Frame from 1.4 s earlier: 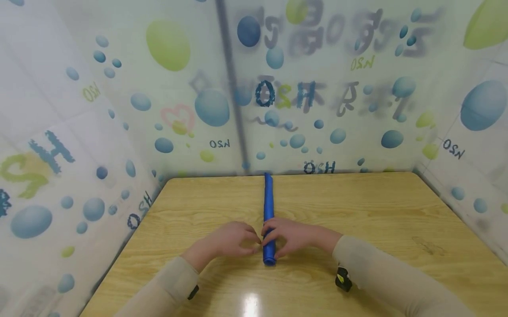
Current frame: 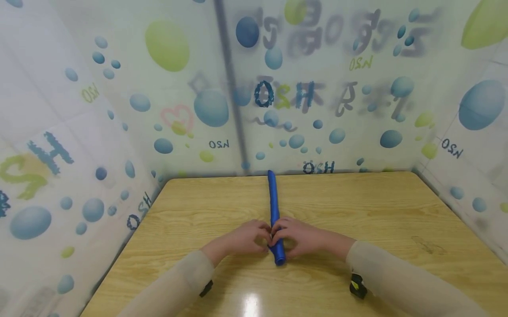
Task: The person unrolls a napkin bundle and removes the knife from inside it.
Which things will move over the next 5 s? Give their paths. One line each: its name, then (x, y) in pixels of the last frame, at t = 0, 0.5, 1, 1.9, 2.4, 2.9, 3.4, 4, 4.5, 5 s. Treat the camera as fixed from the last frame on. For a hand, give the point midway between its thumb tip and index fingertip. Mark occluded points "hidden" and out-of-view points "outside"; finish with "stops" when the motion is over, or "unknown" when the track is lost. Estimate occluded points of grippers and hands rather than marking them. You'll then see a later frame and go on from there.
blue cloth napkin: (275, 216) (278, 215) (281, 215) (283, 214) (287, 214) (293, 216) (296, 216) (300, 216) (300, 225) (303, 227)
right hand: (273, 252) (279, 252) (281, 252) (281, 260) (287, 260) (295, 259) (295, 258) (299, 256) (306, 255) (312, 254)

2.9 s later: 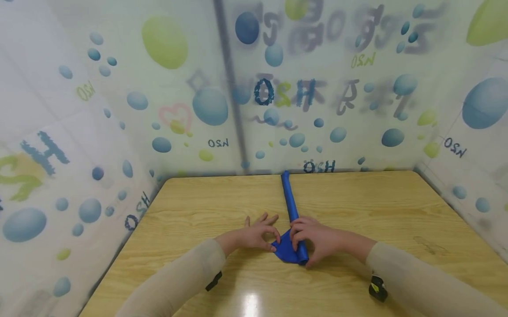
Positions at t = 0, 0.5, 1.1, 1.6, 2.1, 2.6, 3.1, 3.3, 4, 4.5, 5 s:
blue cloth napkin: (294, 217) (297, 216) (301, 217) (301, 225) (303, 228) (301, 230) (296, 228) (297, 229) (300, 232) (297, 233) (289, 234)
right hand: (296, 260) (296, 259) (299, 257) (307, 256) (313, 255) (312, 254) (301, 256) (304, 256) (315, 256) (313, 258) (304, 262)

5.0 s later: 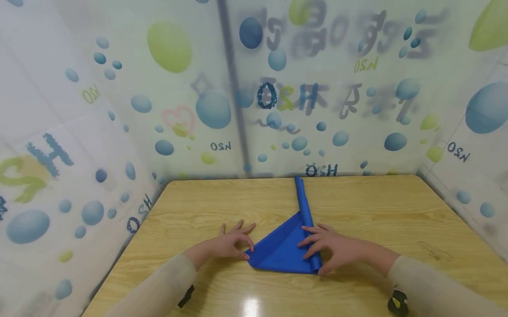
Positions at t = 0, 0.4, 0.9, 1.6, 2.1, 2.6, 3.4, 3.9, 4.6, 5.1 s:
blue cloth napkin: (292, 238) (292, 238) (291, 237) (279, 238) (278, 238) (280, 238) (282, 237) (285, 237) (290, 236) (291, 236)
left hand: (246, 257) (243, 257) (237, 257) (224, 258) stops
right hand: (307, 266) (309, 268) (314, 268) (298, 265) (293, 267) (303, 267) (308, 263) (309, 265) (321, 267) (322, 268)

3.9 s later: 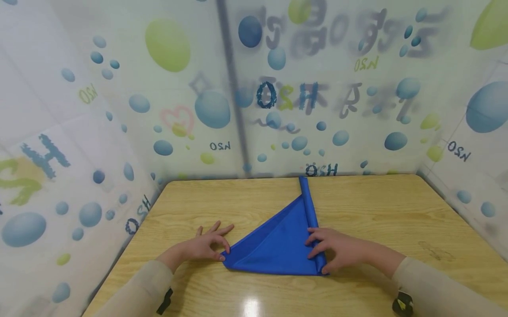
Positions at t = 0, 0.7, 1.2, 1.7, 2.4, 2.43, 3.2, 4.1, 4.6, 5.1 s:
blue cloth napkin: (286, 238) (291, 236) (291, 236) (294, 236) (298, 236) (298, 236) (302, 235) (307, 235) (308, 235) (311, 234)
right hand: (310, 266) (322, 268) (323, 269) (324, 269) (335, 265) (335, 265) (345, 264) (351, 266) (357, 267) (369, 268)

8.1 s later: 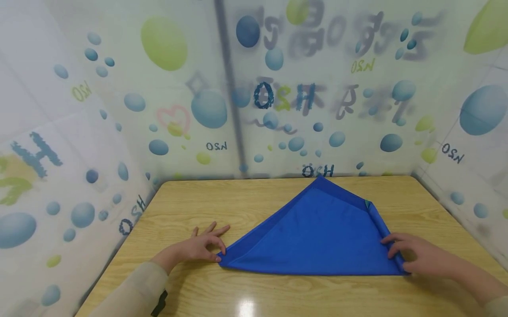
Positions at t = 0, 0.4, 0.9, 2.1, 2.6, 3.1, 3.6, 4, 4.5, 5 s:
blue cloth napkin: (317, 235) (317, 235) (319, 234) (304, 235) (288, 235) stops
iridescent table knife: (367, 203) (370, 205) (374, 204) (360, 208) (345, 209) (345, 208) (352, 209) (355, 212) (357, 214) (363, 216)
right hand: (391, 263) (391, 264) (399, 262) (377, 263) (359, 264) (359, 263) (373, 264) (370, 265) (375, 267) (384, 265)

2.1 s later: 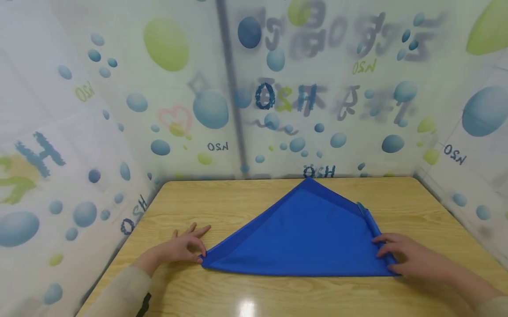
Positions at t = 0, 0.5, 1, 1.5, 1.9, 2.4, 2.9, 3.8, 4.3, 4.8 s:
blue cloth napkin: (305, 236) (289, 236) (289, 236) (290, 236) (291, 236) stops
iridescent table knife: (361, 209) (347, 209) (346, 209) (353, 209) (356, 213) (358, 215) (364, 217) (372, 220) (379, 222) (382, 227)
left hand: (198, 260) (181, 261) stops
right hand: (378, 265) (360, 265) (360, 265) (374, 265) (371, 267) (376, 268) (385, 267) (381, 268) (390, 266) (391, 267)

